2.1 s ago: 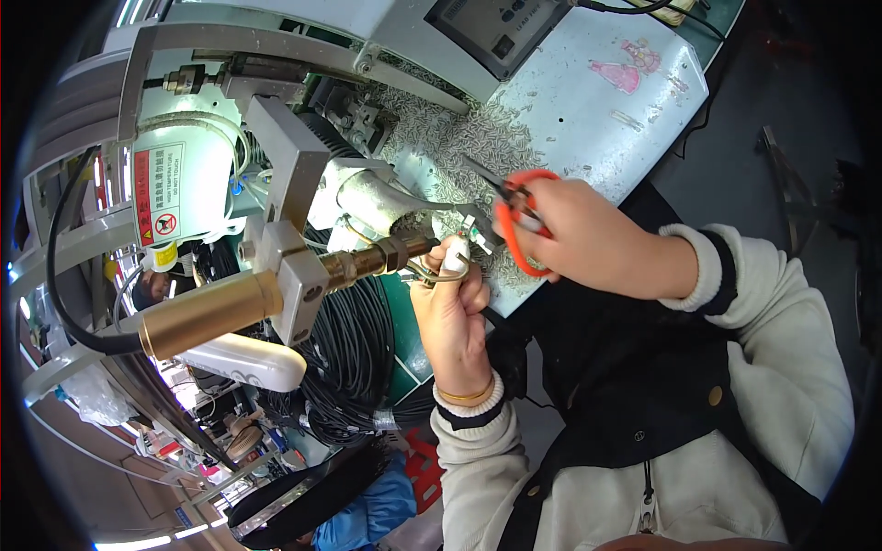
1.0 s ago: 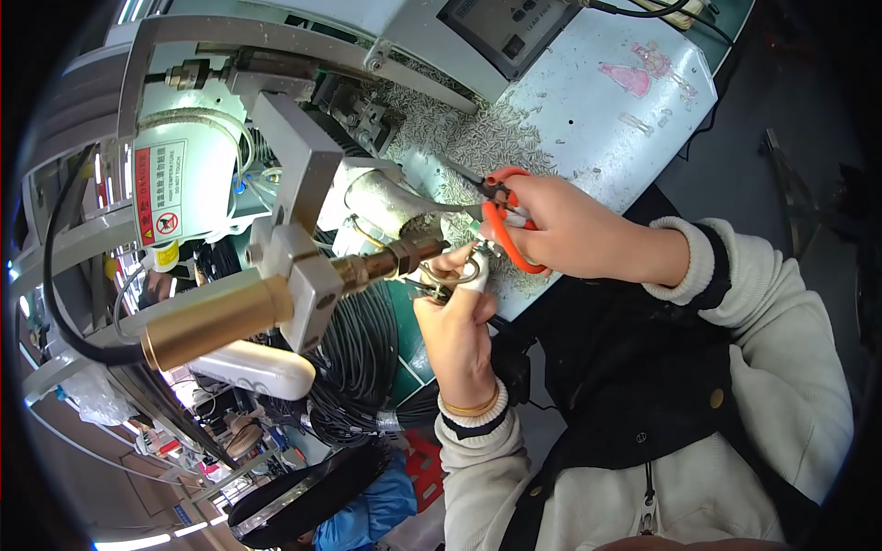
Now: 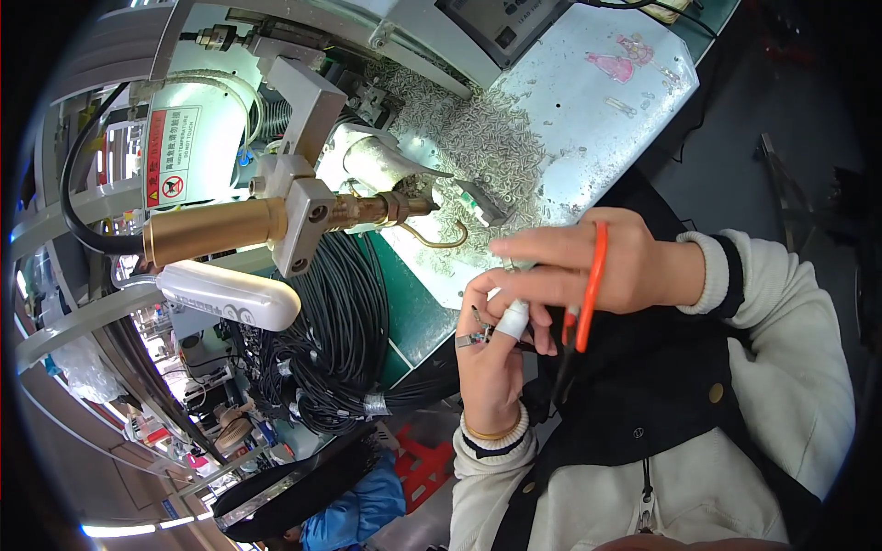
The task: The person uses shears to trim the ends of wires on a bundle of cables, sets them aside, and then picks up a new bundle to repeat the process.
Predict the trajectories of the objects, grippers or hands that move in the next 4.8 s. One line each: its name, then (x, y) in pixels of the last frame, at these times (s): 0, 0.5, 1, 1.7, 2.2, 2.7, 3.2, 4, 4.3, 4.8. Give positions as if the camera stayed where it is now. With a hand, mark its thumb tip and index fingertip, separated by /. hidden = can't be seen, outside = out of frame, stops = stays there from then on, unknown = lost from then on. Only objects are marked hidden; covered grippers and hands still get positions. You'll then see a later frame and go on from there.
orange-handled shears: (580, 314) (567, 261) (565, 280) (544, 294) (490, 172) (469, 175) (473, 177) (569, 293) (558, 297) (591, 288)
black cable end with metal connector: (521, 298) (522, 288) (517, 289) (507, 286) (464, 209) (460, 218) (461, 216) (511, 280) (504, 312) (490, 283)
left hand: (527, 310)/(521, 283) (523, 300)/(509, 285) (520, 299)/(504, 293) (500, 301)/(489, 294) (454, 225)/(452, 220) (452, 227)/(451, 220) (450, 233)/(453, 224) (512, 304)/(505, 289) (518, 309)/(505, 297) (508, 297)/(491, 294)
right hand: (540, 275)/(532, 256) (557, 280)/(544, 270) (534, 280)/(530, 269) (555, 323)/(579, 291) (487, 192)/(501, 185) (477, 201)/(487, 189) (480, 205)/(485, 191) (539, 277)/(524, 257) (551, 285)/(535, 279) (551, 279)/(535, 272)

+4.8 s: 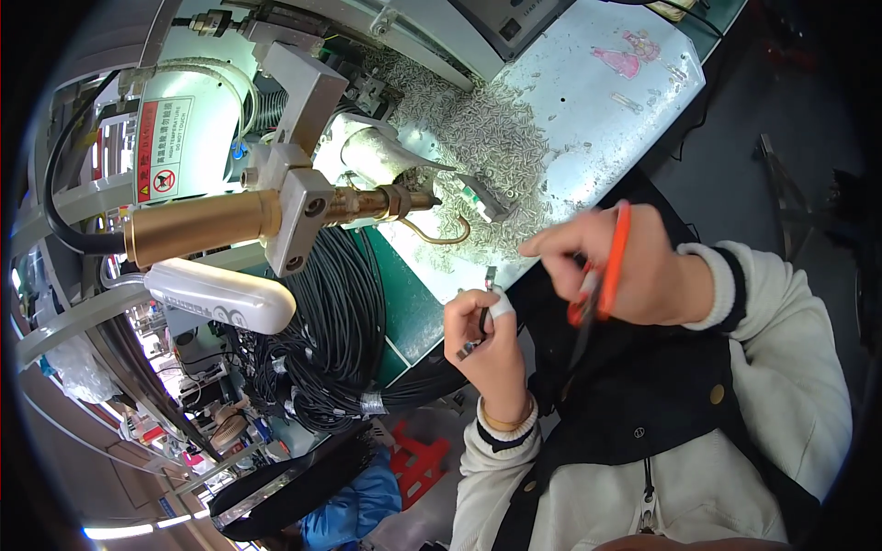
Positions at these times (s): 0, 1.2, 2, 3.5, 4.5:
orange-handled shears: (597, 287) (564, 307) (542, 291) (474, 181) (569, 321)
black cable end with metal connector: (491, 281) (516, 283) (502, 280) (463, 211) (507, 288)
left hand: (510, 295)/(493, 292) (521, 306)/(510, 297) (498, 300)/(487, 292) (455, 227)/(455, 223) (507, 314)/(515, 288)
right hand: (555, 277)/(539, 270) (540, 294)/(545, 280) (549, 311)/(573, 288) (478, 200)/(482, 183) (537, 281)/(514, 271)

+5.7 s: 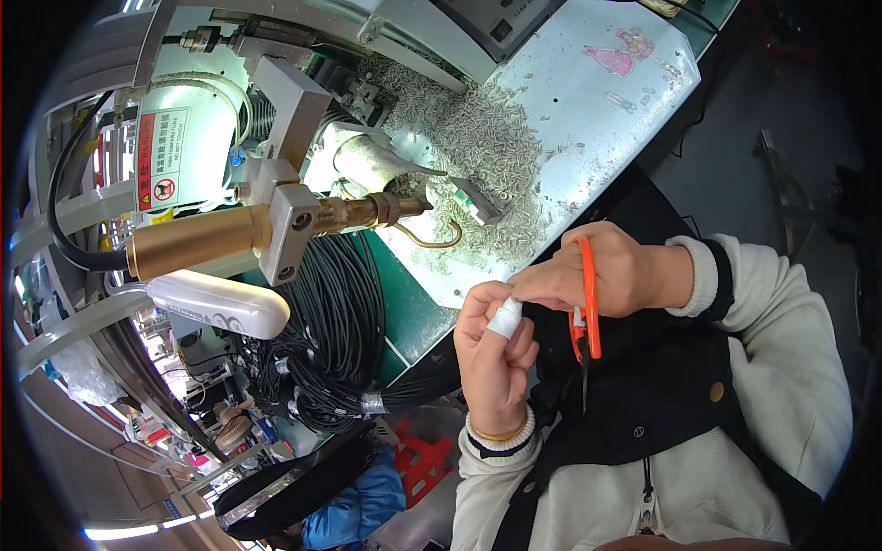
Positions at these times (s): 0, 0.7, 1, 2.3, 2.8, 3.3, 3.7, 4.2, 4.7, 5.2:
orange-handled shears: (586, 317) (578, 285) (552, 301) (464, 170) (468, 172) (549, 274) (556, 216) (462, 166) (463, 171) (467, 171)
black cable end with metal connector: (514, 295) (513, 292) (506, 299) (459, 219) (459, 210) (527, 309) (480, 252) (458, 211) stops
left hand: (510, 308)/(506, 292) (511, 313)/(496, 302) (500, 312)/(490, 305) (448, 235)/(443, 227) (454, 228)/(449, 228) (515, 323)/(508, 309) (477, 269)/(476, 259) (443, 222)/(446, 214) (451, 231)/(446, 238) (455, 233)/(450, 225)
right hand: (544, 290)/(525, 283) (537, 297)/(541, 288) (552, 324)/(572, 293) (464, 194)/(467, 188) (467, 196)/(470, 191) (552, 297)/(541, 285) (541, 241)/(554, 237) (462, 192)/(479, 191) (468, 196)/(471, 181) (473, 200)/(475, 181)

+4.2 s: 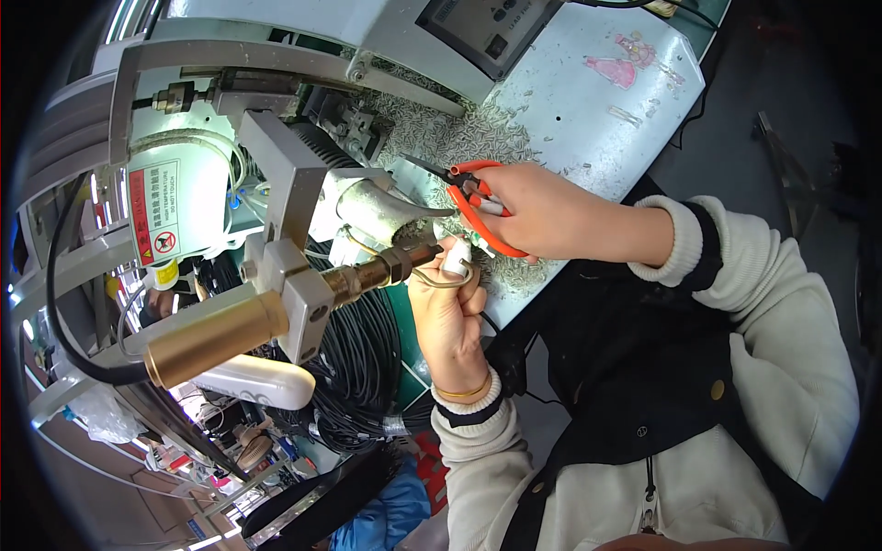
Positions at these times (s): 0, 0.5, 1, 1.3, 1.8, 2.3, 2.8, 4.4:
orange-handled shears: (469, 193) (470, 198) (474, 199) (540, 264) (593, 295) (684, 258) (554, 107) hidden
taped bundle of black cables: (350, 426) (350, 426) (350, 426) (350, 426) (350, 426) (350, 426) (350, 426) (334, 537)
black cable end with metal connector: (467, 238) (467, 241) (469, 239) (512, 310) (547, 346) hidden hidden hidden
left hand: (454, 252)/(456, 242) (462, 260)/(457, 267) (466, 262)/(461, 253) (500, 329)/(494, 314) (535, 373)/(532, 348) (490, 379)/(538, 347) (479, 382)/(497, 359) (349, 535)/(346, 529)
right hand: (471, 221)/(487, 217) (477, 224)/(478, 207) (483, 229)/(482, 208) (518, 292)/(531, 294) (558, 326)/(582, 349) (635, 239)/(609, 242) (500, 97)/(513, 126) (574, 260)/(586, 226)

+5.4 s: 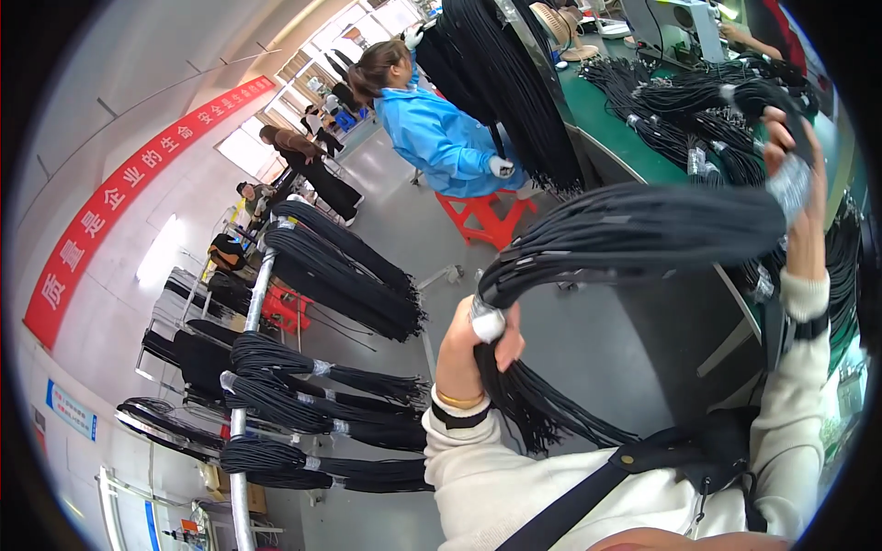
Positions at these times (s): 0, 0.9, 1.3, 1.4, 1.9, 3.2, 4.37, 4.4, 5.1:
taped bundle of black cables: (641, 227) (732, 196) (783, 279) (822, 270) (853, 267) (816, 309) stops
left hand: (484, 331)/(507, 331) outside/(649, 9) (828, 210)/(814, 239) (834, 206)/(830, 261) unknown
right hand: (797, 133)/(765, 115) (857, 293)/(854, 277) (822, 285)/(825, 276) (805, 280)/(810, 269) (772, 349)/(781, 338) (782, 508)/(779, 496) unknown

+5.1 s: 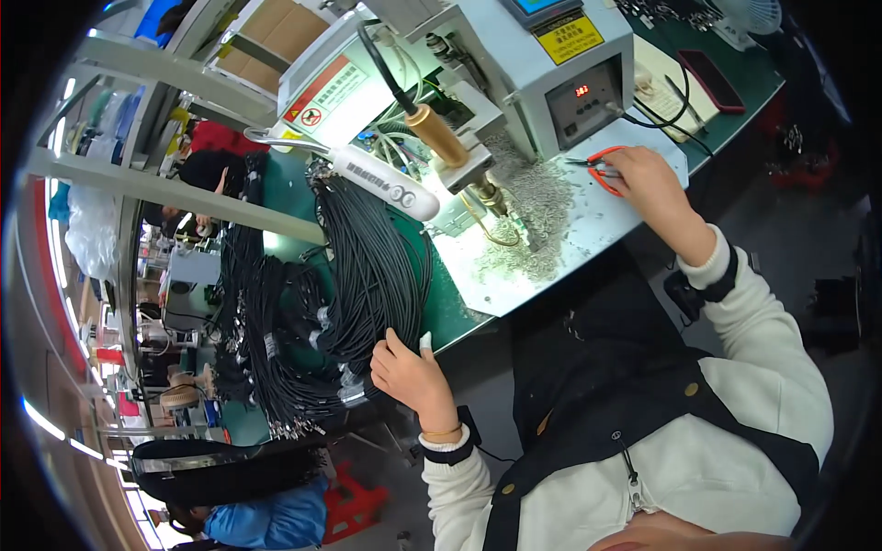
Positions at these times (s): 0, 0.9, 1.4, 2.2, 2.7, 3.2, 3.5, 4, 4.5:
orange-handled shears: (601, 167) (579, 299) (547, 318) (528, 337) (517, 338) (515, 322) (553, 300) (560, 325) (541, 350)
left hand: (426, 340)/(395, 332) (552, 338)/(564, 320) (487, 348)/(490, 345) (530, 354)/(548, 343) (526, 365)/(542, 363) (527, 338)/(537, 329) (457, 340)/(456, 329) (416, 345)/(382, 346) (412, 326)/(397, 324)
right hand: (617, 173)/(615, 163) (582, 343)/(553, 318) (580, 304)/(564, 305) (545, 325)/(540, 315) (539, 358)/(520, 329) (534, 363)/(525, 324) (545, 330)/(537, 315) (544, 352)/(544, 361) (522, 368)/(530, 370)

